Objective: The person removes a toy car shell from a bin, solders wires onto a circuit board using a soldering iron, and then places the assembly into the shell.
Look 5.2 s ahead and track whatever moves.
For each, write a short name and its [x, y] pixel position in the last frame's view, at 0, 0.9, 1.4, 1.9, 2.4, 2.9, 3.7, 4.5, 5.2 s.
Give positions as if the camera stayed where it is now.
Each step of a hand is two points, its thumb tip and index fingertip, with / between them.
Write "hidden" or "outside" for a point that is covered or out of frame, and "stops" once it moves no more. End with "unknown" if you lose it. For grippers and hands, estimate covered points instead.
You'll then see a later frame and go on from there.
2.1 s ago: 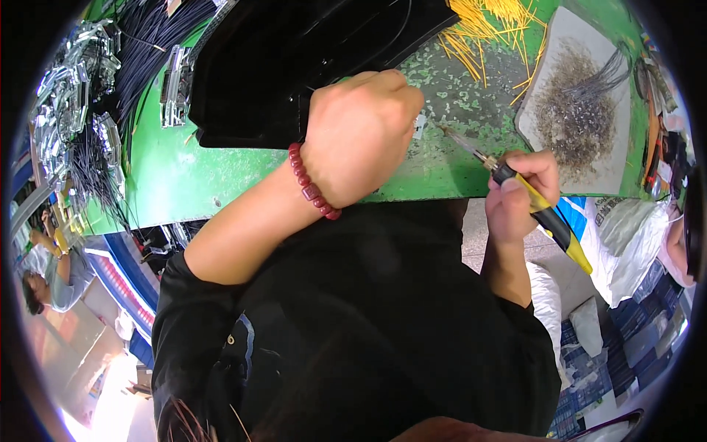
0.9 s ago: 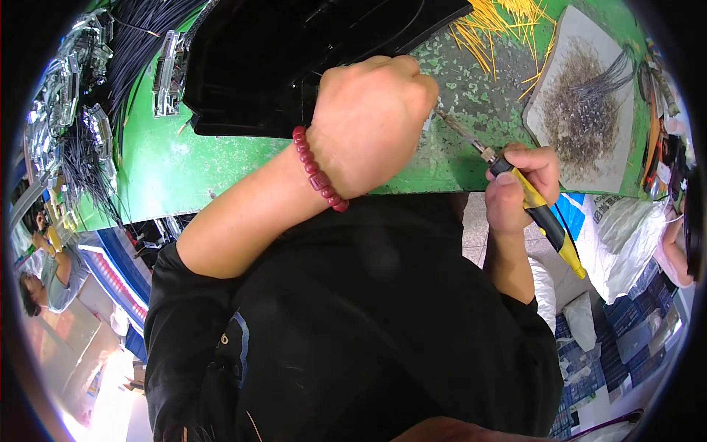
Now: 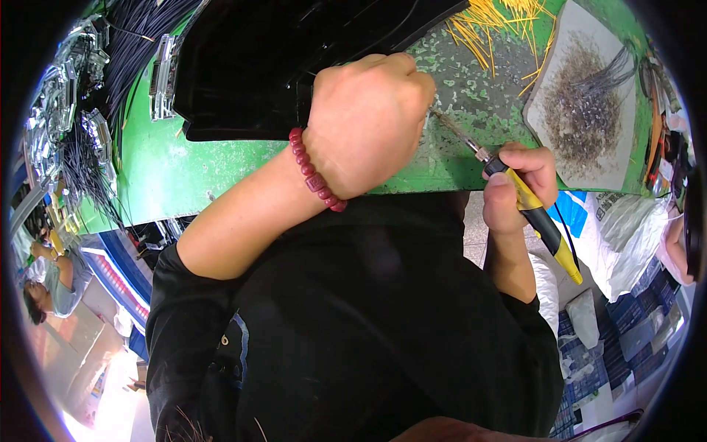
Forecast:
yellow and black soldering iron: [519, 190] [512, 196] [520, 195] [521, 169] [478, 157] [494, 136] [479, 147] [517, 188] [533, 175]
left hand: [411, 98]/[407, 103] [407, 103]/[407, 107] [408, 102]/[406, 108] [408, 101]/[405, 107] [409, 105]/[411, 104] [413, 109]/[426, 97] [415, 81]/[440, 66] [430, 114]/[447, 103] [454, 148]/[455, 138]
right hand: [491, 173]/[505, 158] [478, 177]/[497, 161] [491, 177]/[508, 161] [494, 159]/[519, 117] [437, 127]/[460, 104] [453, 109]/[471, 79] [450, 115]/[461, 106] [442, 175]/[493, 150] [461, 165]/[512, 131]

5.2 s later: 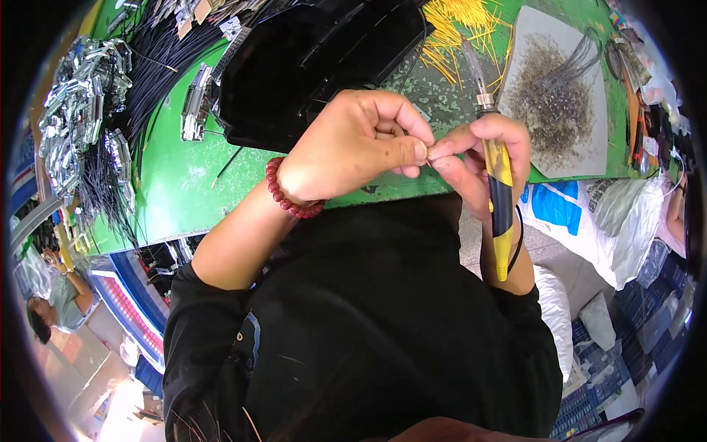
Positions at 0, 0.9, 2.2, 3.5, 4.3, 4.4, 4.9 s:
yellow and black soldering iron: [496, 160] [508, 190] [496, 194] [493, 173] [584, 119] [594, 133] [572, 133]
black toy car shell: [313, 66] [313, 66] [313, 66] [313, 66] [279, 3] [309, 2] outside
small circuit board with wires: hidden [419, 120] [421, 120] [416, 121] [482, 65] [499, 82] [480, 108]
left hand: [426, 148]/[428, 142] [402, 125]/[401, 123] [404, 124]/[401, 124] [401, 122]/[399, 121] [300, 139]/[322, 97] [290, 125]/[319, 92] [294, 102]/[329, 68]
right hand: [436, 163]/[471, 127] [494, 173]/[493, 153] [466, 183]/[482, 166] [458, 148]/[467, 124] [492, 77]/[568, 36] [519, 81]/[584, 58] [508, 109]/[549, 56]

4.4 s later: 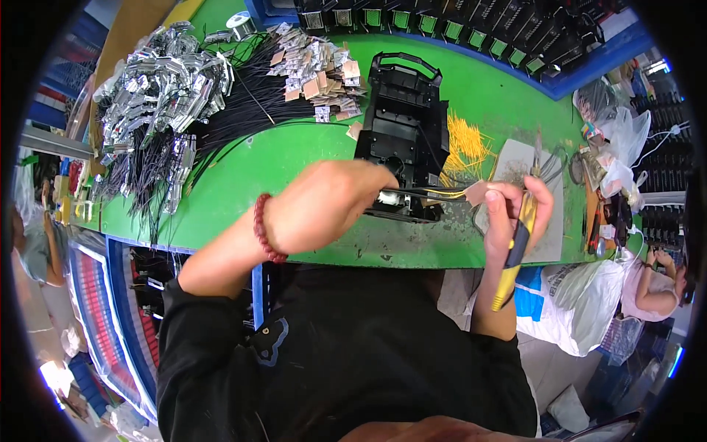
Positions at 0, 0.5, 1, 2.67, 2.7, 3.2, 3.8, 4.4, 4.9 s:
yellow and black soldering iron: [526, 215] [515, 218] [457, 231] [533, 173] [519, 166] [444, 178] [430, 191] [417, 227] [449, 226]
black toy car shell: [402, 135] [408, 132] [408, 135] [192, 163] [170, 177] [136, 335] [173, 332] hidden hidden
small circuit board with wires: [477, 193] [466, 207] [439, 203] hidden hidden hidden hidden hidden hidden
chrome light bar with black wires: [295, 158] [295, 158] [377, 63] [179, 247] [170, 253] [173, 333] [202, 333] hidden hidden
left hand: [373, 195]/[395, 183] [391, 184]/[411, 174] [376, 134]/[407, 119] [150, 184]/[153, 174] [125, 198]/[128, 194] [145, 347]/[149, 355] [182, 347]/[184, 353] [176, 224]/[174, 219] [343, 132]/[343, 129]
right hand: [488, 192]/[524, 177] [481, 208]/[506, 178] [438, 208]/[443, 199] [514, 130]/[508, 111] [507, 138]/[500, 119] [431, 161]/[419, 141] [410, 174]/[405, 153] [395, 214]/[398, 198] [428, 216]/[433, 199]

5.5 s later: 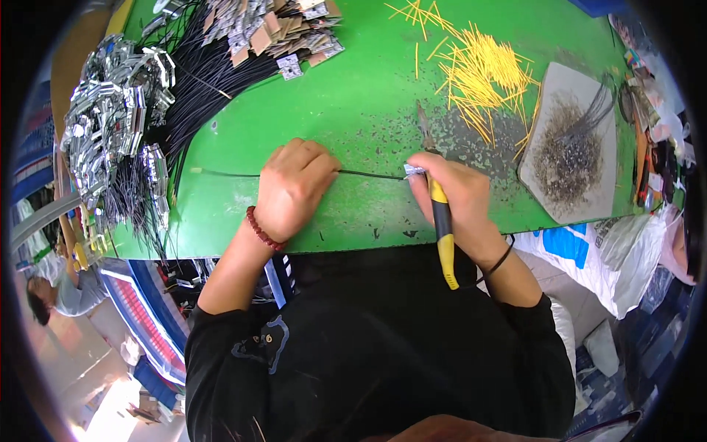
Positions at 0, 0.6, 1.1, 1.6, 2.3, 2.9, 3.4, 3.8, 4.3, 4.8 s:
yellow and black soldering iron: [437, 193] [588, 226] [590, 218] [591, 221] [502, 227] [498, 225] [512, 226] [562, 223] [557, 225] [500, 222]
short yellow wire: hidden [494, 138] [487, 136] [433, 159] [414, 187] [414, 186] [395, 187] [397, 188] stops
short yellow wire: hidden hidden hidden hidden hidden hidden hidden hidden [482, 127] [443, 99]
left hand: [330, 174]/[333, 168] [476, 134]/[478, 127] [461, 137]/[465, 129] [412, 160]/[413, 154] [404, 183]/[402, 184] [406, 186]/[404, 185] [389, 192]/[388, 182] [472, 145]/[470, 138] [469, 131]/[466, 125] [441, 109]/[435, 111]
right hand: [421, 177]/[419, 160] [602, 229]/[587, 181] [584, 199]/[589, 190] [584, 209]/[586, 196] [478, 225]/[488, 203] [470, 215]/[481, 200] [493, 215]/[502, 199] [555, 209]/[562, 196] [549, 211]/[555, 195] [470, 209]/[489, 187]

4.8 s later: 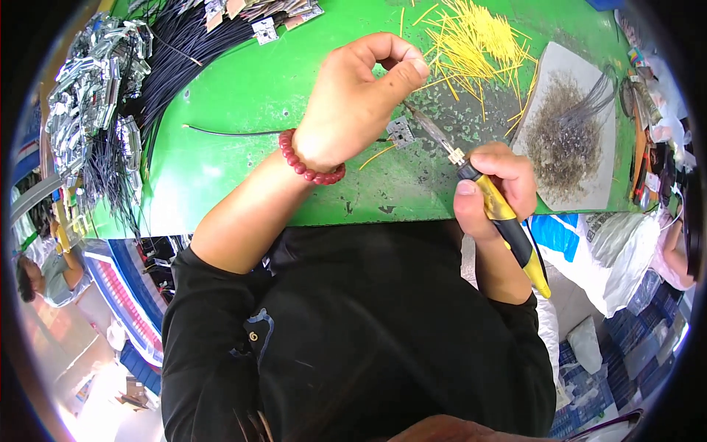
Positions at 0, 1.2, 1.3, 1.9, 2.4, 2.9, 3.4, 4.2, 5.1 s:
yellow and black soldering iron: [490, 199] [519, 199] [512, 199] [495, 199] [491, 198] [494, 183] [419, 187] [436, 170] [497, 185]
small circuit board with black cable: [400, 133] [400, 133] [400, 133] [402, 132] [401, 132] [401, 128] [383, 147] stops
short yellow wire: [376, 156] hidden hidden hidden hidden hidden [350, 169] [359, 164] [359, 164]
short yellow wire: [429, 57] [405, 128] [396, 150] [398, 147] [384, 154] [370, 162] [355, 170] [365, 167] [361, 167]
chrome light bar with black wires: hidden hidden hidden hidden hidden hidden hidden [112, 78] [88, 101]
left hand: [426, 67]/[420, 72] [390, 126]/[386, 124] [381, 149]/[379, 148] [384, 144]/[382, 147] [386, 146]/[383, 149] [384, 143]/[381, 144] [314, 143]/[306, 141] [97, 103]/[100, 99] [60, 158]/[53, 152]
right hand: [456, 182]/[479, 157] [498, 184]/[509, 166] [492, 187]/[501, 169] [467, 185]/[477, 170] [463, 186]/[474, 170] [468, 171]/[482, 139] [401, 165]/[381, 157] [405, 147]/[404, 126] [468, 150]/[473, 119]

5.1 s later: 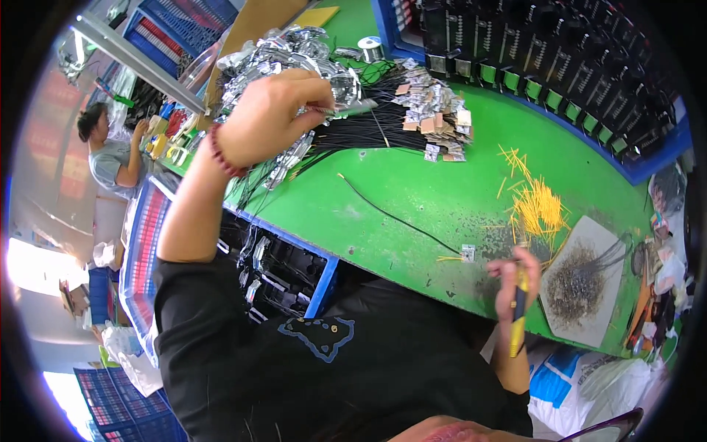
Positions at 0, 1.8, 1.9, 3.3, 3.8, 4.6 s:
yellow and black soldering iron: [520, 290] [495, 248] [490, 248] [502, 272] [505, 281] [567, 339]
chrome light bar with black wires: [348, 108] [369, 179] [366, 179] [358, 175] stops
left hand: [315, 114]/[321, 107] [353, 176]/[357, 178] [350, 178]/[355, 180] [463, 252]/[465, 248] [467, 254]/[466, 251] [456, 253]/[464, 250]
right hand: [510, 265]/[518, 249] [495, 237]/[486, 222] [491, 239]/[483, 223] [480, 259]/[497, 242] [482, 267]/[500, 252] [573, 323]/[570, 307]

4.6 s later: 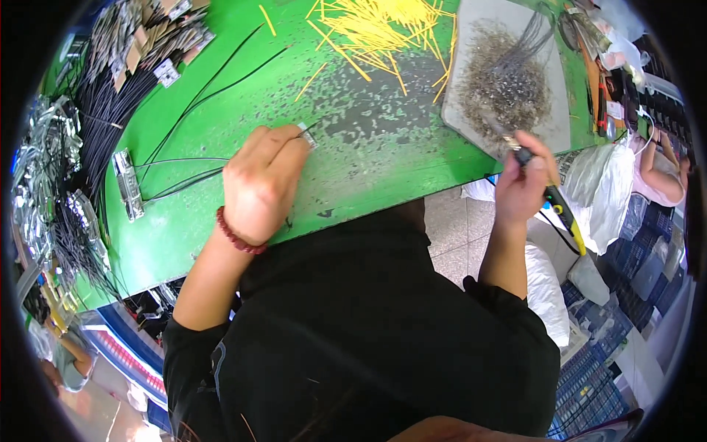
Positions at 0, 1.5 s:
yellow and black soldering iron: [541, 182] [440, 153]
left hand: [299, 153]/[304, 145] [306, 137]/[301, 137]
right hand: [541, 159]/[521, 130] [410, 145]/[416, 129]

